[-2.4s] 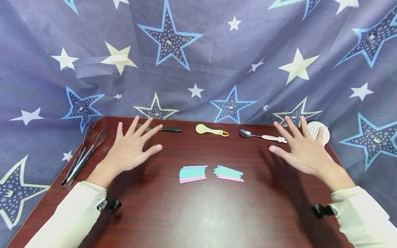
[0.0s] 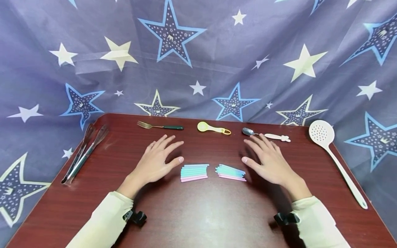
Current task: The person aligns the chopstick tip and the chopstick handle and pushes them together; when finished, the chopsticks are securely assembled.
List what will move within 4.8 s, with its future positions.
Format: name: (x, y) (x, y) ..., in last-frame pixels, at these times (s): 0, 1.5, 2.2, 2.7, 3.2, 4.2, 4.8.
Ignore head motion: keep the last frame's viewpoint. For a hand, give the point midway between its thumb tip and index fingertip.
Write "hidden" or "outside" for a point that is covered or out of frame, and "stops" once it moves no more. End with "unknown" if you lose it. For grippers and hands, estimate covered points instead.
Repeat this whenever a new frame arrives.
blue chopstick handle: (197, 165) (197, 165) (195, 166) (195, 164) (200, 157) (200, 159) (201, 162)
blue chopstick tip: (231, 168) (231, 168) (231, 168) (233, 166) (229, 159) (225, 161) (225, 163)
left hand: (179, 149) (189, 166) (189, 166) (189, 163) (193, 157) (196, 159) (198, 162)
right hand: (239, 149) (224, 168) (225, 168) (226, 166) (223, 160) (220, 162) (218, 163)

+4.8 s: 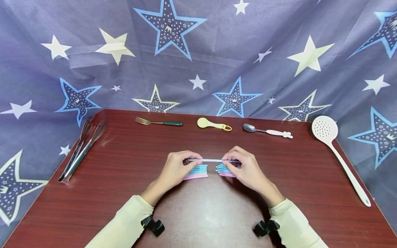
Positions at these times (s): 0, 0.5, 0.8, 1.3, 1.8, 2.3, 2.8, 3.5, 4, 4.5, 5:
blue chopstick handle: (201, 160) (201, 160) (201, 160) (187, 150) (174, 139) (167, 137) stops
blue chopstick tip: (226, 161) (226, 161) (226, 161) (214, 148) (199, 137) (190, 133) stops
left hand: (198, 160) (198, 160) (197, 160) (183, 150) (170, 139) (164, 136) (162, 136) (161, 136) (174, 143) (189, 161) (190, 164)
right hand: (218, 161) (218, 162) (220, 160) (232, 155) (227, 162) (227, 165) stops

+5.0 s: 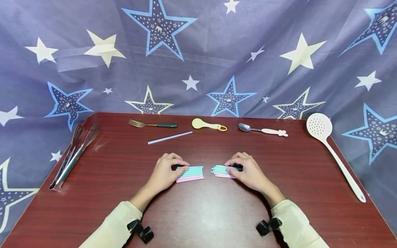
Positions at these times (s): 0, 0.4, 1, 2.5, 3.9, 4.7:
blue chopstick handle: (191, 167) (190, 167) (191, 167) (192, 157) (195, 161) (198, 164)
blue chopstick tip: (225, 167) (225, 166) (228, 166) (225, 157) (223, 162) (222, 164)
left hand: (185, 166) (184, 167) (185, 166) (186, 156) (191, 161) (193, 164)
right hand: (222, 167) (222, 167) (223, 167) (221, 157) (216, 162) (214, 165)

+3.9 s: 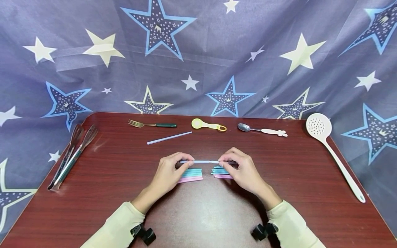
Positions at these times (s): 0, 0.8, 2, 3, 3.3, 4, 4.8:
blue chopstick handle: (195, 161) (198, 165) (198, 165) (176, 153) (166, 146) (162, 145) (162, 143)
blue chopstick tip: (223, 163) (222, 164) (220, 165) (202, 151) (190, 142) (183, 140) (183, 138)
left hand: (190, 161) (192, 164) (193, 165) (172, 153) (163, 145) (158, 145) (159, 143)

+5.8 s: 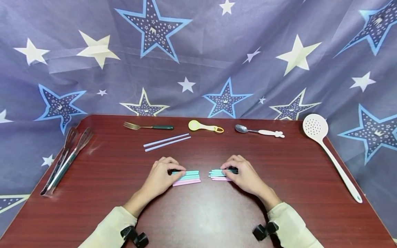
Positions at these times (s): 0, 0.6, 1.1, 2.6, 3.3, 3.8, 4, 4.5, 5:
teal chopstick handle: (187, 172) (186, 172) (184, 169) (187, 159) (188, 160) stops
teal chopstick tip: (222, 170) (223, 171) (223, 171) (216, 157) (215, 160) stops
left hand: (182, 171) (182, 171) (181, 168) (184, 157) (186, 159) (186, 159) (186, 159) (186, 160) (188, 161)
right hand: (218, 170) (218, 170) (219, 170) (212, 156) (209, 159) stops

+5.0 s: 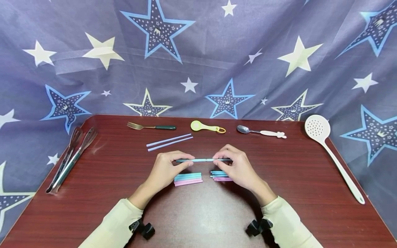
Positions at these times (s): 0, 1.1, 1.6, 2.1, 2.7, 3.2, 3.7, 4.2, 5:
teal chopstick handle: (191, 161) (193, 161) (194, 163) (188, 164) (178, 160) (164, 155) (160, 153) (161, 151) (162, 150)
teal chopstick tip: (218, 160) (216, 161) (215, 163) (216, 161) (205, 158) (189, 149) (184, 144) stops
left hand: (190, 161) (190, 162) (191, 163) (184, 165) (169, 160) (158, 155) (154, 153) (154, 151) (185, 174)
right hand: (209, 161) (208, 162) (206, 163) (210, 162) (217, 159) (221, 170) stops

